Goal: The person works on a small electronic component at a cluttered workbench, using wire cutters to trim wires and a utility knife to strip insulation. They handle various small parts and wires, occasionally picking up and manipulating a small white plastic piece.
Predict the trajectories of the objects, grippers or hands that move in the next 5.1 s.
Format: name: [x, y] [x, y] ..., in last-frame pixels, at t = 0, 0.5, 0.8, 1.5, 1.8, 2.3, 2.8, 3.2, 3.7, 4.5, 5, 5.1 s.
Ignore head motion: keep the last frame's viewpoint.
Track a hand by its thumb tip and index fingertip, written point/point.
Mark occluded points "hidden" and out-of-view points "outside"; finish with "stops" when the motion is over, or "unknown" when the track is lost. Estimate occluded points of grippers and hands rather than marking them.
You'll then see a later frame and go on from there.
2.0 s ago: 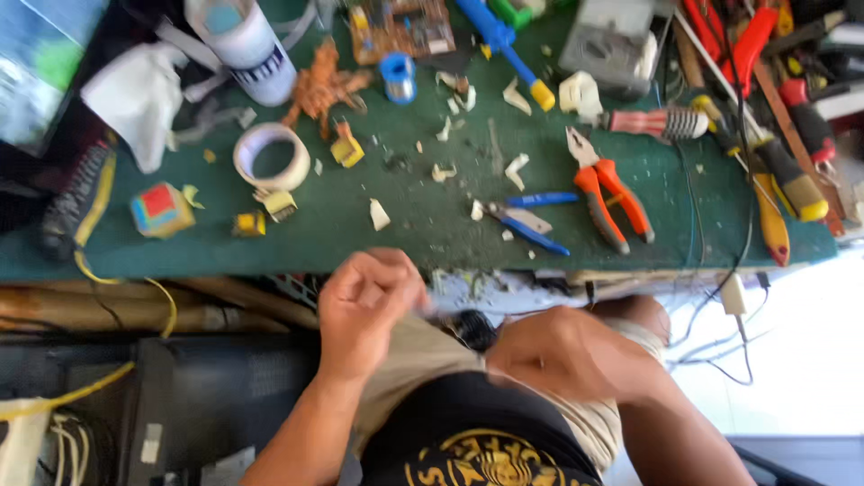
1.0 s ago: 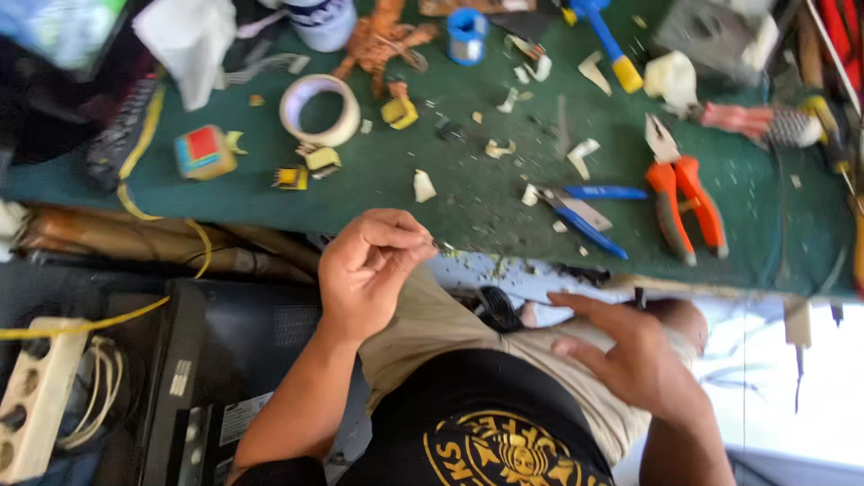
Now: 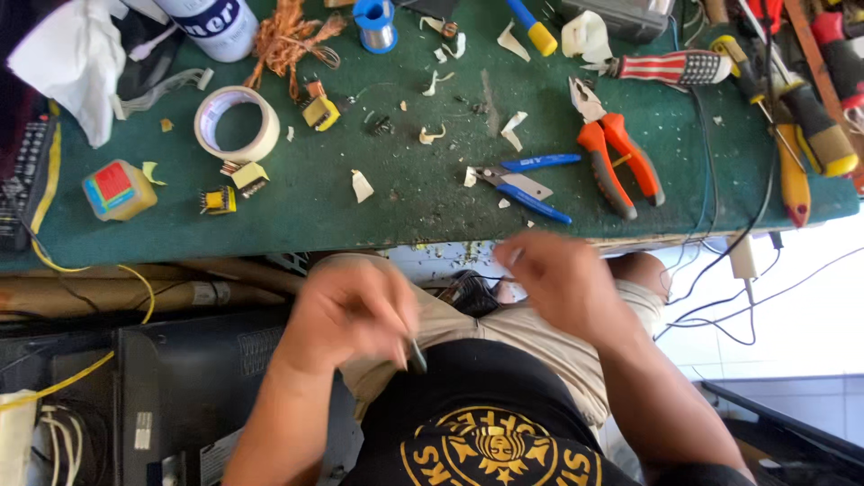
small black transformer bobbin: [414, 355] [388, 246] [349, 222] [376, 247] [457, 254] [452, 313] [347, 240] [469, 268] [474, 310] [437, 325] [456, 288] [460, 344]
thin copper wire strand: hidden [483, 308] [512, 298] hidden hidden hidden [477, 284] hidden hidden [473, 317] hidden hidden
left hand: [413, 329]/[399, 321] [392, 258]/[380, 233] [343, 233]/[351, 239] [357, 250]/[362, 235] [439, 268]/[440, 241] [453, 293]/[454, 292] [345, 249]/[329, 244] [455, 279]/[452, 270] [463, 308]/[464, 297] [423, 311]/[429, 305] [446, 302]/[441, 297] [457, 329]/[445, 321]
right hand: [503, 272]/[492, 271] [528, 302]/[521, 300] [561, 296]/[554, 291] [560, 356]/[541, 279] [480, 288]/[476, 261] [516, 258]/[510, 266] [530, 298]/[531, 311] [489, 313]/[479, 273] [489, 287]/[484, 291] [516, 311]/[508, 263] [505, 316]/[504, 318] [508, 295]/[508, 301]

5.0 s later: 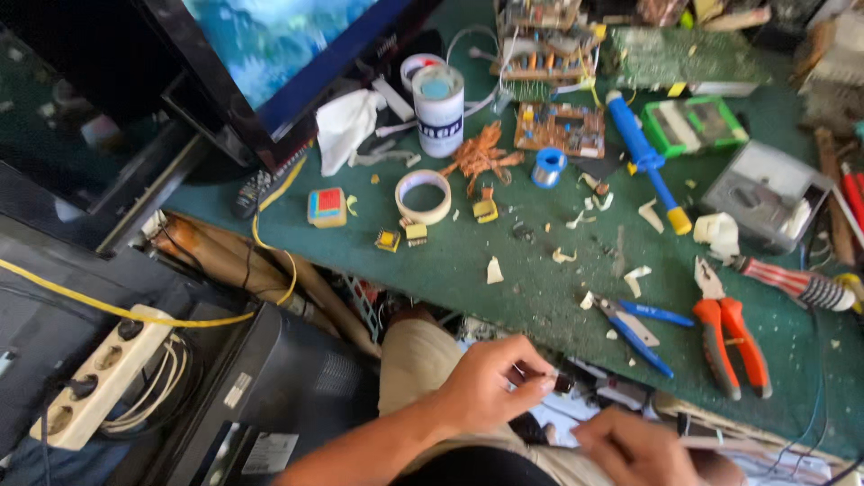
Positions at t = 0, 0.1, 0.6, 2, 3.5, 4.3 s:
small black transformer bobbin: [560, 383] [551, 434] hidden [560, 413] [558, 361] hidden
left hand: [547, 392]/[544, 386] [552, 418]/[543, 408] [528, 354]/[529, 361] [552, 394]/[544, 393] [551, 366]/[544, 358] [513, 378]/[502, 363]
right hand: [579, 441]/[576, 443] [589, 421]/[587, 427] [618, 457]/[604, 464] [632, 398]/[620, 396] [589, 405]/[582, 404] [613, 423]/[608, 425]

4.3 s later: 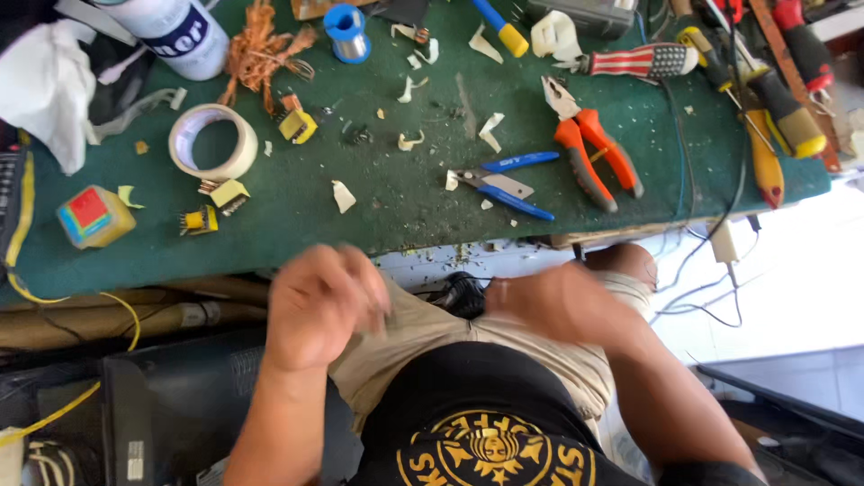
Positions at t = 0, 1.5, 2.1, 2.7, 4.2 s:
small black transformer bobbin: hidden [422, 283] [403, 264] [380, 242] [441, 280]
left hand: [385, 320]/[366, 311] [408, 275]/[398, 271] [371, 268]/[363, 275] [365, 258]/[353, 254] [419, 291]/[430, 278]
right hand: [510, 297]/[508, 299] [484, 337]/[494, 336] [590, 315]/[576, 325] [531, 343]/[514, 280] [523, 289]/[512, 284]

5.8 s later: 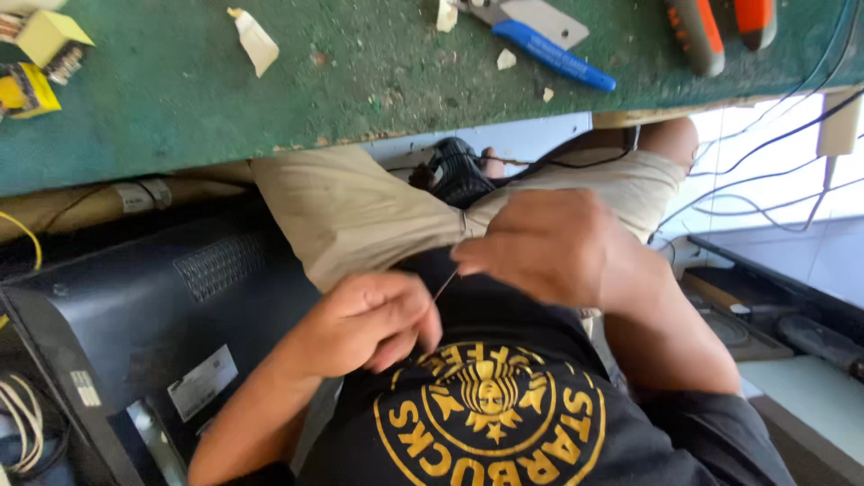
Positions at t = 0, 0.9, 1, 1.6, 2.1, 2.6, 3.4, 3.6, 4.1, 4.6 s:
thin copper wire strand: [445, 283] [385, 263] [379, 261] hidden hidden hidden [231, 284] [404, 277] [333, 275] [390, 257]
left hand: [416, 299]/[418, 340] [377, 306]/[404, 348] [295, 323]/[318, 371] [357, 250]/[387, 265] [178, 269]/[350, 246] [254, 237]/[372, 242] outside/[272, 263] [182, 339]/[397, 323] [17, 352]/[329, 183] [270, 361]/[395, 308]
right hand: [463, 283]/[454, 265] [453, 241]/[440, 238] [457, 231]/[433, 234] [447, 288]/[420, 306] [454, 249]/[433, 253] [466, 336]/[411, 283] [440, 282]/[414, 276] [448, 250]/[430, 249] [407, 316]/[398, 308] [442, 241]/[424, 232]

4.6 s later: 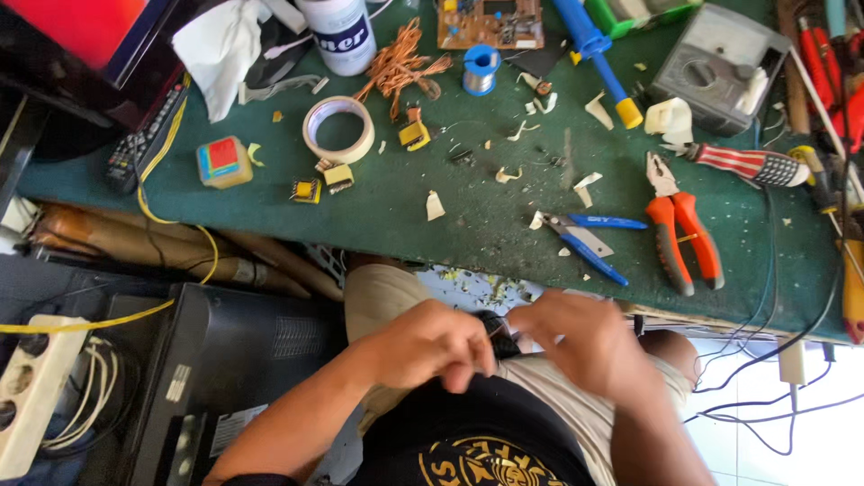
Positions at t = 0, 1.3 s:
thin copper wire strand: [494, 328] [491, 351]
left hand: [448, 336]/[483, 367] [507, 398]/[478, 383]
right hand: [522, 333]/[508, 329] [514, 374]/[493, 331]

